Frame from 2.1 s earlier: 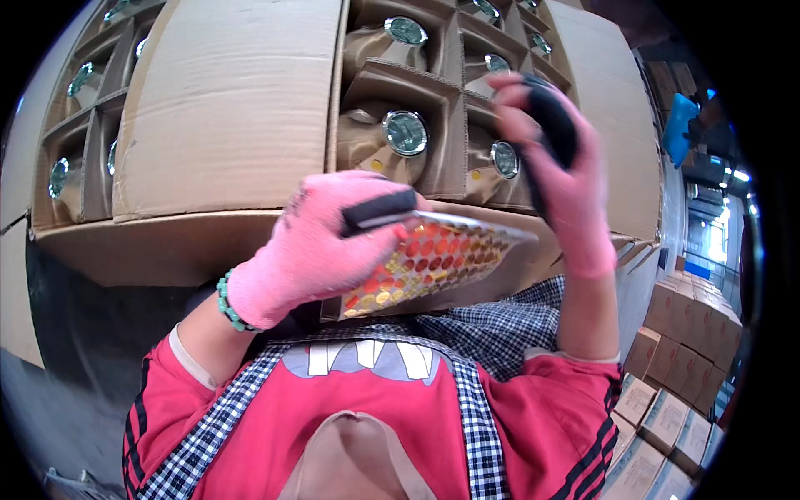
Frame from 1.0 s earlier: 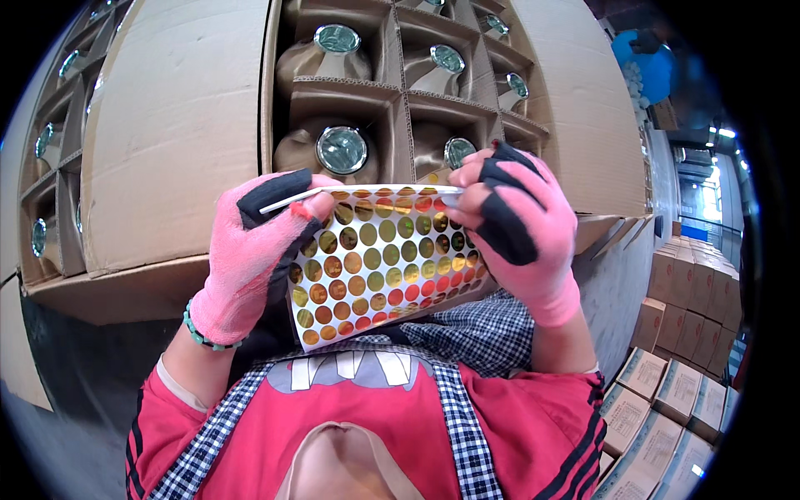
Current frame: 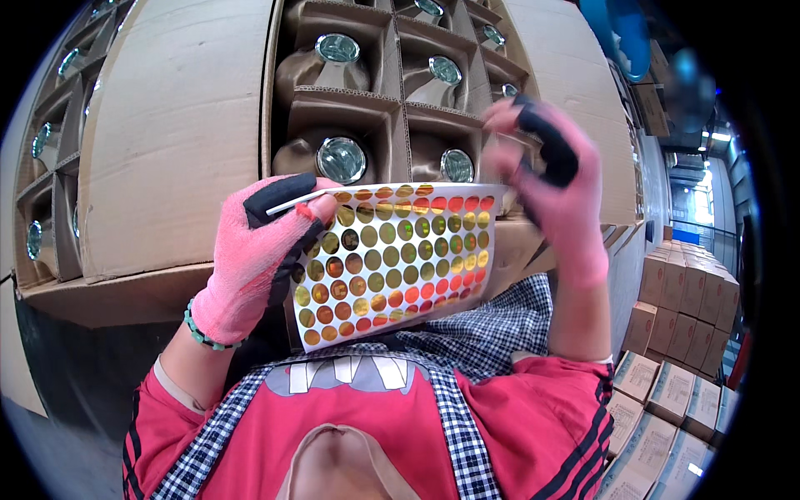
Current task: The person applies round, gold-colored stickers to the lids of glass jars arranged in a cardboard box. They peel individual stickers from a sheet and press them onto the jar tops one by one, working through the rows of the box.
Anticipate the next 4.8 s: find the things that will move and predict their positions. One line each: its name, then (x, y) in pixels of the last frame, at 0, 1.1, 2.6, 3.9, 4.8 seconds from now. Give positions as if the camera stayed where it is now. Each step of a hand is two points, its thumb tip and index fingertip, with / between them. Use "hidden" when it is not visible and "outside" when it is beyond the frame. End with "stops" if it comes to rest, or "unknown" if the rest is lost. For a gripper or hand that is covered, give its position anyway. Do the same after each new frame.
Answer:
sheet of round gold stickers: (394, 260) (388, 261) (364, 264) (369, 247) (368, 257)
left hand: (330, 196)/(334, 199) (326, 200)/(331, 195) (312, 192)/(323, 184) (326, 186)/(331, 182) (311, 191)/(315, 176)
right hand: (493, 153)/(500, 125) (466, 185)/(478, 158) (424, 197)/(407, 167) (335, 35)/(339, 16) (417, 191)/(404, 161)

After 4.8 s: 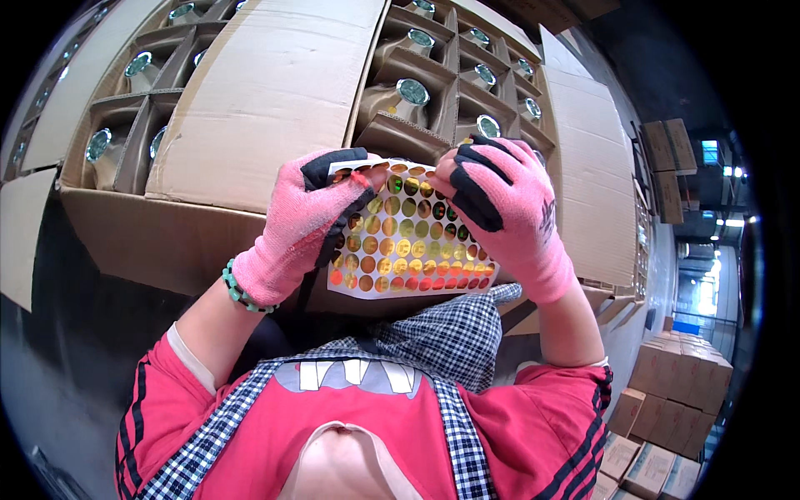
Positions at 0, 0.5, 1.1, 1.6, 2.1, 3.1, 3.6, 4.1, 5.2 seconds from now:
sheet of round gold stickers: (406, 235) (465, 226) (420, 209) (426, 207) (419, 206) (427, 198) (432, 198) (418, 196) (436, 192)
left hand: (379, 176)/(380, 170) (431, 161)/(428, 158) (365, 176)/(362, 163) (357, 183)/(354, 169) (378, 183)/(374, 177) (355, 173)/(355, 173) (370, 173)/(369, 173) (375, 176)/(371, 155) (380, 163)/(377, 161)
right hand: (450, 196)/(448, 167) (489, 196)/(494, 180) (509, 103)/(513, 97) (511, 82)/(512, 71) (437, 172)/(441, 161) (455, 71)/(457, 64) (458, 49)/(459, 39) (426, 153)/(432, 141) (420, 34)/(426, 26)

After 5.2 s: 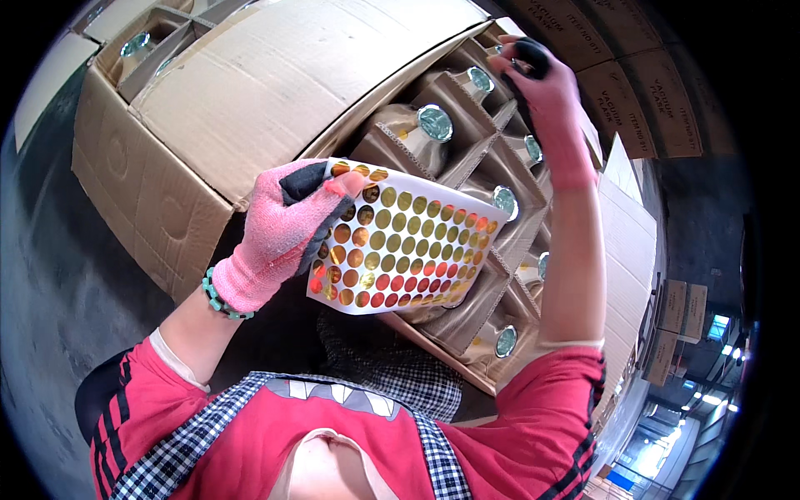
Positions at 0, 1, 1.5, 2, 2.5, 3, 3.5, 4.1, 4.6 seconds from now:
sheet of round gold stickers: (406, 244) (400, 238) (379, 234) (382, 239) (396, 249) (392, 266) (402, 259) (387, 259) (381, 270)
left hand: (355, 179)/(360, 179) (347, 189)/(359, 181) (351, 189)/(361, 168) (347, 188)/(353, 174) (346, 192)/(347, 184) (332, 201)/(325, 198) (348, 198)/(341, 193) (368, 194)/(370, 189) (360, 190)/(365, 183)
right hand: (485, 70)/(496, 67) (463, 49)/(472, 40) (407, 194)/(417, 181) (399, 191)/(405, 170) (536, 110)/(541, 106) (564, 163)/(567, 162) (585, 143)/(593, 142) (407, 208)/(416, 197) (395, 200)/(405, 184)

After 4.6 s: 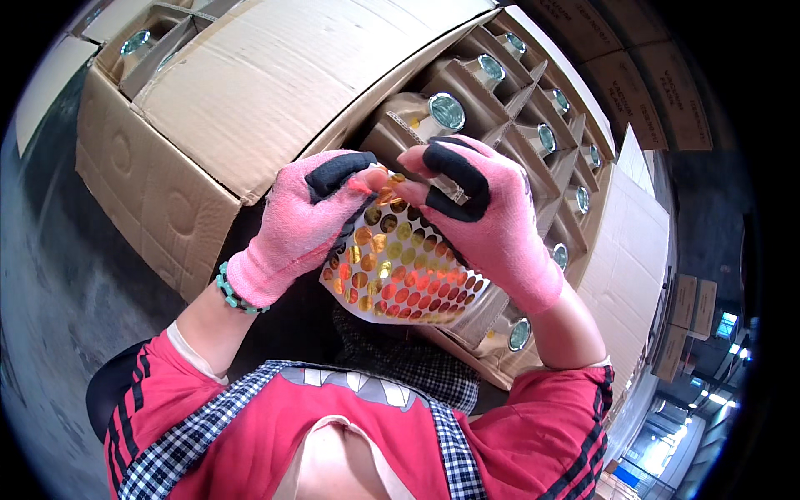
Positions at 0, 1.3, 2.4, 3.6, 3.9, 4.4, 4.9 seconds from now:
sheet of round gold stickers: (398, 260) (425, 241) (395, 241) (431, 245) (436, 249) (360, 249) (130, 91)
cardboard box flap: (294, 85) (294, 85) (294, 85) (294, 85) (294, 85) (294, 85) outside
left hand: (376, 179)/(380, 171) (366, 184)/(366, 187) (379, 176)/(386, 165) (381, 225)/(390, 231) (379, 218)/(382, 228) (337, 156)/(345, 146) (102, 15)/(138, 1)
right hand: (411, 189)/(422, 173) (552, 97)/(552, 91) (399, 174)/(400, 151) (498, 46)/(501, 43) (514, 40)/(519, 27) (512, 106)/(541, 73) (651, 297)/(696, 257)

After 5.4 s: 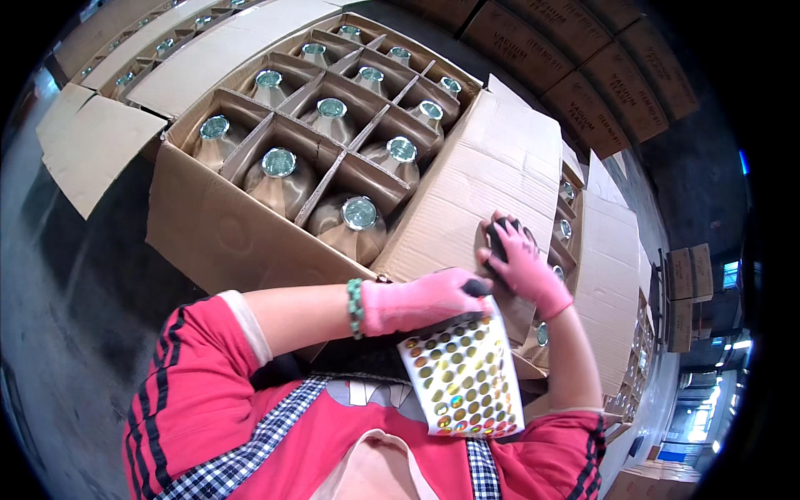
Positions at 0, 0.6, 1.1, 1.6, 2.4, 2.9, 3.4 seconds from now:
sheet of round gold stickers: (462, 372) (417, 312) (406, 280) (257, 294) (185, 190) (159, 203) (148, 212)
left hand: (482, 310)/(473, 319) (393, 258)/(398, 259) (371, 233)/(378, 226) (228, 239)/(234, 228) (150, 162)/(158, 159) (151, 161)/(164, 158) (140, 161)/(149, 159)
right hand: (480, 251)/(489, 223) (452, 274)/(467, 240) (446, 257)/(462, 230) (446, 262)/(464, 232) (360, 278)/(370, 262) (369, 292)/(376, 277) (359, 277)/(360, 266)

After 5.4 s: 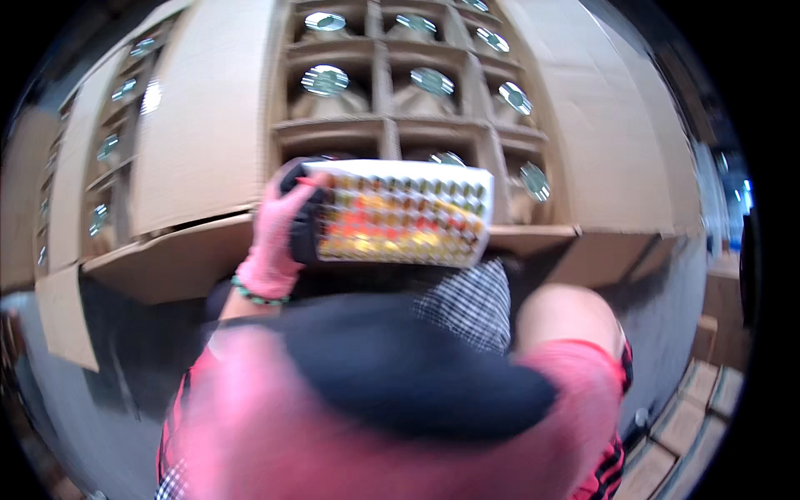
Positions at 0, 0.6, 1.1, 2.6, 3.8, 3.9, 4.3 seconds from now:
sheet of round gold stickers: (400, 212) (392, 227) (412, 240) (413, 245) (407, 284) (409, 281) (410, 271)
left hand: (322, 172)/(332, 163) (322, 193)/(332, 175) (341, 214)/(346, 203) (349, 222)/(355, 208) (354, 248)/(359, 236) (350, 242)/(356, 233) (355, 234)/(357, 227)
right hand: (336, 380)/(302, 322) (441, 238)/(483, 161) (502, 225)/(508, 207) (493, 231)/(498, 215) (522, 200)/(522, 192) (523, 193)/(522, 181) (542, 187)/(546, 176)

